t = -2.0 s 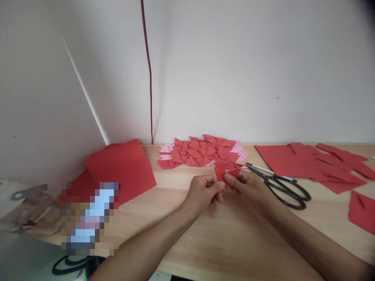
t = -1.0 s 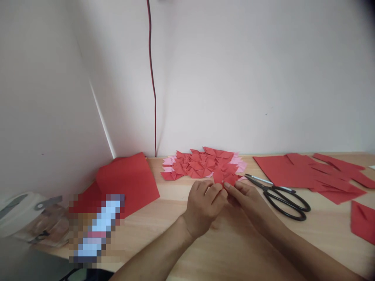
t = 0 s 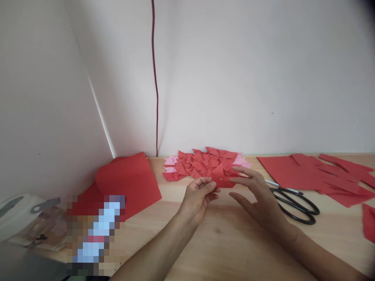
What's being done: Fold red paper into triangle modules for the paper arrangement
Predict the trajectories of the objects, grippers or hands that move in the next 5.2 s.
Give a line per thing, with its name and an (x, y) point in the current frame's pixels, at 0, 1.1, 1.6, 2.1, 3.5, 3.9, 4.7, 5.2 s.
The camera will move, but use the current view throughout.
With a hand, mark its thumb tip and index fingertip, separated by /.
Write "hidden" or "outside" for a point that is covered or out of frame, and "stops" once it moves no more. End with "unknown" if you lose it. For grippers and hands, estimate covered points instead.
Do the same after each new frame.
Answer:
small folded red origami piece: (223, 179) (225, 183) (229, 183) (229, 184) (227, 187) (226, 188) stops
left hand: (218, 184)/(211, 182) (226, 190)/(224, 187) (230, 197)/(224, 182) (228, 195)/(221, 182) (232, 195)/(229, 198) (231, 197)/(229, 200) (233, 201)/(230, 204) (233, 200)/(230, 206)
right hand: (233, 190)/(230, 180) (233, 189)/(231, 191) (233, 189)/(233, 193) (232, 188)/(231, 188) (231, 190)/(231, 192) (231, 192)/(230, 194) (229, 194)/(229, 195) (228, 193)/(230, 203)

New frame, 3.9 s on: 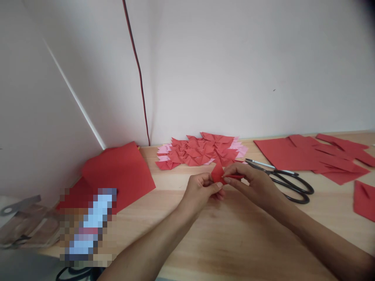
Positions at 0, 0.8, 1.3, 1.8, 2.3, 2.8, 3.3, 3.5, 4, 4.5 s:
left hand: (227, 184)/(224, 186) (229, 187)/(226, 190) (228, 187)/(225, 192) (228, 183)/(225, 186) (229, 185)/(226, 192) (225, 181)/(222, 189) (223, 179)/(220, 189) (224, 179)/(221, 187) (221, 178)/(225, 176) (225, 184)/(224, 176)
right hand: (227, 178)/(225, 180) (224, 180)/(224, 181) (223, 180)/(225, 190) (221, 178)/(227, 189) (223, 176)/(232, 197) (221, 172)/(229, 187) (221, 175)/(225, 185) (223, 172)/(229, 183) (227, 176)/(231, 185) (227, 182)/(232, 188)

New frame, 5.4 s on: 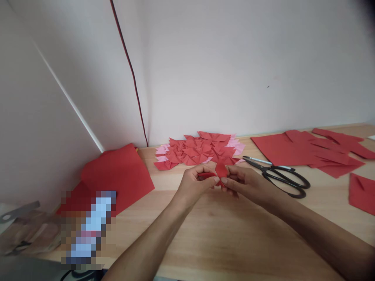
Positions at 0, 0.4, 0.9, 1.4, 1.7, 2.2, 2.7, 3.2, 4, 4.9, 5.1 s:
small folded red origami piece: (219, 173) (218, 172) (219, 169) (220, 171) (218, 172) (218, 173) (219, 170) (219, 169) (216, 173) (217, 166) (219, 166)
left hand: (222, 179)/(218, 178) (220, 179)/(217, 176) (220, 179)/(221, 179) (218, 180)/(221, 180) (218, 178)/(218, 177) (218, 177)/(213, 174) (222, 180)/(213, 168) (216, 174)/(213, 167) (214, 170)/(216, 174) (215, 172)/(217, 172) (219, 175)/(222, 174)
right hand: (219, 181)/(221, 185) (219, 176)/(224, 185) (223, 178)/(227, 186) (224, 180)/(225, 187) (224, 181)/(225, 187) (218, 184)/(218, 186) (219, 180)/(221, 185) (222, 173)/(225, 173) (223, 178)/(219, 178) (226, 169)/(225, 168) (225, 170)/(227, 175)

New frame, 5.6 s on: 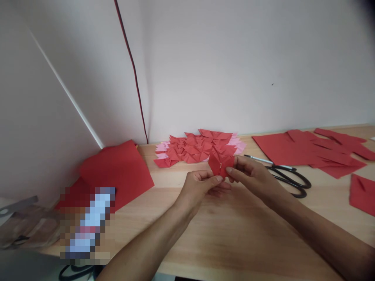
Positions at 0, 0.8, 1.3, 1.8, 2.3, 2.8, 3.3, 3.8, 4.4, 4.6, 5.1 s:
small folded red origami piece: (220, 165) (221, 166) (220, 168) (219, 169) (221, 167) (232, 181) (229, 173) (223, 166) stops
left hand: (225, 175)/(225, 180) (223, 176)/(221, 182) (223, 177)/(224, 182) (221, 176)/(221, 182) (227, 179)/(226, 183) (215, 177)/(222, 174) (209, 173)/(215, 172) (207, 170)/(212, 167) (219, 170)/(217, 174) (222, 172)/(219, 176) (223, 176)/(221, 177)
right hand: (226, 168)/(228, 174) (224, 172)/(228, 177) (224, 171)/(225, 176) (223, 174)/(223, 177) (224, 171)/(226, 173) (228, 176)/(228, 174) (231, 174)/(222, 156) (228, 174)/(227, 173) (227, 169)/(225, 171) (227, 168)/(225, 171) (228, 168)/(228, 173)

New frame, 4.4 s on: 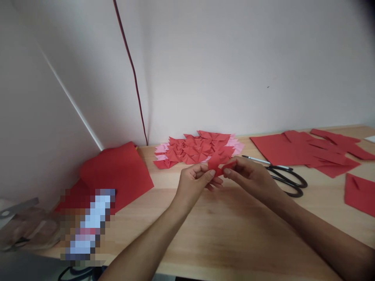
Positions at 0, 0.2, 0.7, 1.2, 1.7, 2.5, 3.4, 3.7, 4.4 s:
left hand: (217, 170)/(216, 175) (220, 173)/(217, 177) (221, 176)/(220, 177) (224, 178)/(222, 179) (224, 177)/(222, 178) (221, 176)/(216, 173) (213, 169)/(209, 167) (220, 174)/(210, 172) (221, 175)/(218, 173)
right hand: (225, 170)/(223, 172) (225, 169)/(224, 172) (226, 169)/(226, 174) (224, 170)/(224, 176) (223, 170)/(223, 175) (222, 177)/(222, 181) (222, 172)/(221, 176) (224, 168)/(225, 171) (220, 172)/(221, 171)

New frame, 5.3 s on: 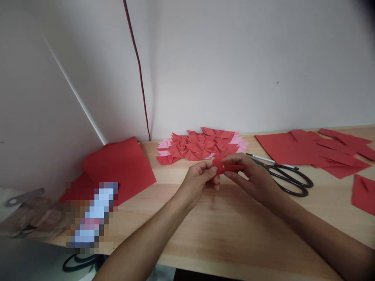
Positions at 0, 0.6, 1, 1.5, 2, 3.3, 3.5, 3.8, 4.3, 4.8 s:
small folded red origami piece: (221, 165) (229, 166) (228, 165) (230, 167) (230, 178) (220, 162) (223, 164) (224, 164) (224, 164) (227, 166)
left hand: (219, 167)/(219, 172) (223, 174)/(228, 174) (223, 173)/(225, 177) (224, 177)/(225, 182) (226, 178)/(226, 185) (220, 169)/(225, 177) (223, 171)/(228, 178) (224, 172)/(229, 178) (223, 173)/(226, 181) (224, 177)/(223, 186)
right hand: (226, 171)/(223, 164) (228, 168)/(226, 171) (224, 172)/(223, 175) (222, 173)/(225, 178) (225, 168)/(228, 180) (225, 168)/(224, 169) (225, 167)/(226, 172) (225, 167)/(227, 172) (224, 169)/(229, 175) (225, 169)/(229, 179)

